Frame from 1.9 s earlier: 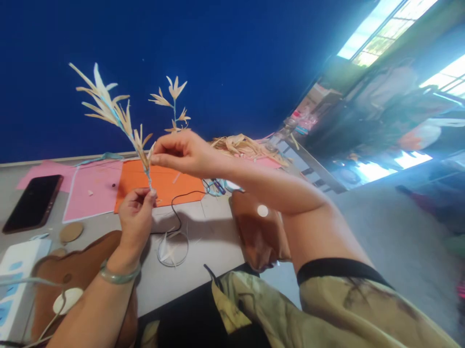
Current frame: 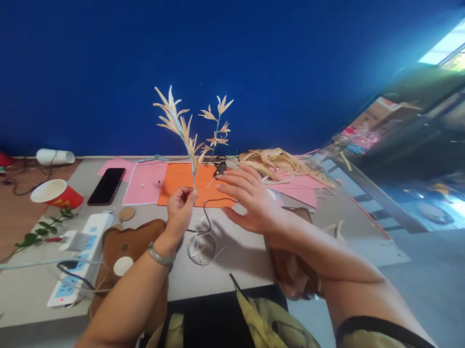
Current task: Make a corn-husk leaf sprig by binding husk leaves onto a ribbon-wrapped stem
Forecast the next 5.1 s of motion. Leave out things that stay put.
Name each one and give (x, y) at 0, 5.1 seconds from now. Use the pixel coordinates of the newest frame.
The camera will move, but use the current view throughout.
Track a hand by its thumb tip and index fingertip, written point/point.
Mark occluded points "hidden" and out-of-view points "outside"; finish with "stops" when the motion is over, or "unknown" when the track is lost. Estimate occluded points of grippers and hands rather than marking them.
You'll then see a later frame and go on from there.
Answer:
corn-husk leaf sprig with blue ribbon-wrapped stem: (182, 135) (172, 150)
right hand: (227, 208)/(214, 187) (227, 269)/(215, 273)

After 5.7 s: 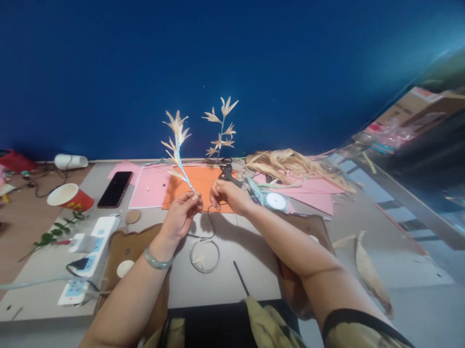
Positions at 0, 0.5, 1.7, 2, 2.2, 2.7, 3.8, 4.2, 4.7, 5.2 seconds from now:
corn-husk leaf sprig with blue ribbon-wrapped stem: (179, 157) (191, 155) (216, 159) (214, 163) (214, 163) (209, 161) (214, 160) (219, 160) (218, 164) (211, 157)
left hand: (199, 196)/(198, 197) (204, 198)/(203, 199) (212, 205)/(211, 208) (206, 199)/(211, 205) (207, 199)/(210, 205) (211, 205)/(210, 210) (207, 198)/(210, 204) (208, 200)/(208, 209) (202, 196)/(203, 198) (207, 204)/(204, 202)
right hand: (216, 189)/(218, 195) (215, 189)/(217, 191) (207, 196)/(212, 199) (209, 193)/(212, 198) (209, 193)/(213, 196) (208, 196)/(210, 199) (207, 194)/(209, 197) (206, 194)/(210, 196) (206, 192)/(212, 196) (205, 203)/(205, 200)

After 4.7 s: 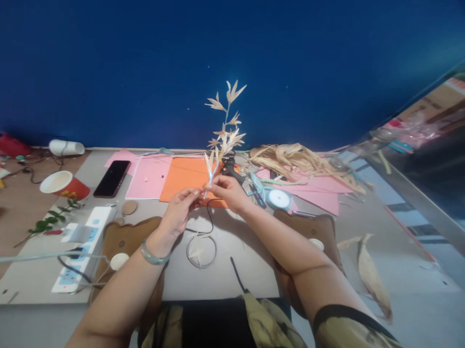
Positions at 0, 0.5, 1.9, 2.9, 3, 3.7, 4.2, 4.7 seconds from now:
corn-husk leaf sprig with blue ribbon-wrapped stem: (219, 157) (212, 148) (151, 168) (150, 169) (150, 168) (150, 169) (149, 165) (146, 165)
left hand: (200, 190)/(202, 192) (206, 199)/(203, 196) (199, 190)/(198, 189) (187, 182)/(186, 185) (187, 182)/(186, 186) (189, 183)/(188, 186) (187, 182)/(184, 184) (183, 181)/(181, 182)
right hand: (205, 186)/(212, 190) (203, 197)/(204, 195) (202, 193)/(203, 196) (230, 170)/(228, 177) (221, 175)/(218, 178) (235, 160)/(234, 170) (233, 181)/(231, 169) (236, 175)/(237, 166)

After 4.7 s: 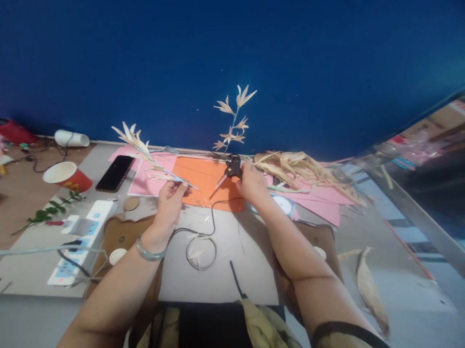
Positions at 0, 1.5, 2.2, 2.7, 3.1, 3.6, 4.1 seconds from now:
corn-husk leaf sprig with blue ribbon-wrapped stem: (153, 161) (159, 158) (160, 156) (159, 154) (159, 152) stops
black hot glue gun: (234, 168) (216, 183) stops
right hand: (241, 178)/(242, 169) (227, 193)/(213, 186) (227, 194)/(214, 186) (227, 195)/(216, 192) (227, 195)/(220, 195) (227, 195)/(223, 197) (228, 195)/(225, 197)

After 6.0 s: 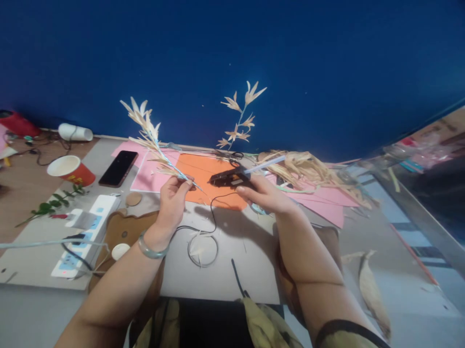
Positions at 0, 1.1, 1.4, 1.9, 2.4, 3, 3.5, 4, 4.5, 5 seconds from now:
corn-husk leaf sprig with blue ribbon-wrapped stem: (157, 148) (158, 153) (161, 153) (163, 154) (168, 158) (161, 156) (161, 156) (162, 155) (166, 165) (165, 170)
black-handled scissors: (234, 156) (234, 156) (234, 156) (234, 156) (234, 156) (233, 156) (210, 170) (193, 176) stops
left hand: (191, 180)/(191, 178) (194, 180)/(192, 180) (195, 180)/(193, 180) (197, 181)/(195, 181) (199, 183)/(197, 183) (196, 180)/(194, 183) (197, 181)/(196, 182) (198, 181)/(197, 182) (203, 182)/(200, 185) (202, 182)/(198, 188)
right hand: (238, 188)/(228, 184) (235, 189)/(232, 174) (230, 188)/(228, 176) (225, 191)/(227, 181) (237, 171)/(236, 169) (235, 161)/(238, 159) (220, 171)/(221, 172) (212, 182)/(208, 187) (208, 195)/(205, 188) (211, 192)/(207, 190)

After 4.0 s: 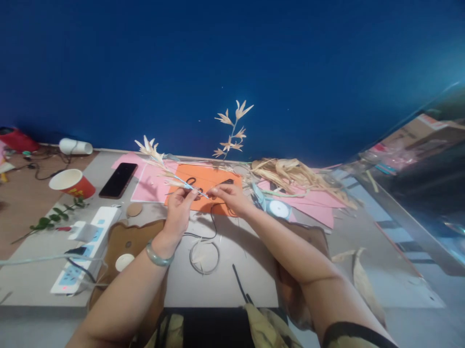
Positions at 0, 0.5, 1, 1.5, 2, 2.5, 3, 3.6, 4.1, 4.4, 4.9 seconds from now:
corn-husk leaf sprig with blue ribbon-wrapped stem: (164, 166) (168, 175) (167, 180) (171, 181) (170, 178) (171, 177) (170, 165) (165, 160) (181, 163) (186, 163) (197, 161)
left hand: (198, 189)/(197, 190) (203, 189)/(200, 193) (202, 190)/(198, 196) (203, 191)/(199, 199) (202, 191)/(197, 197) (207, 194)/(202, 198) (206, 195)/(207, 201) (212, 197)/(207, 199) (211, 196)/(211, 199) (212, 199)/(213, 198) (209, 198)/(212, 196)
right hand: (211, 190)/(207, 194) (208, 201)/(205, 196) (210, 199)/(206, 197) (215, 202)/(211, 201) (208, 212)/(216, 212) (208, 204)/(210, 205) (208, 206)/(212, 205) (208, 202)/(210, 208) (208, 202)/(208, 208) (208, 204)/(215, 207) (211, 199)/(208, 205)

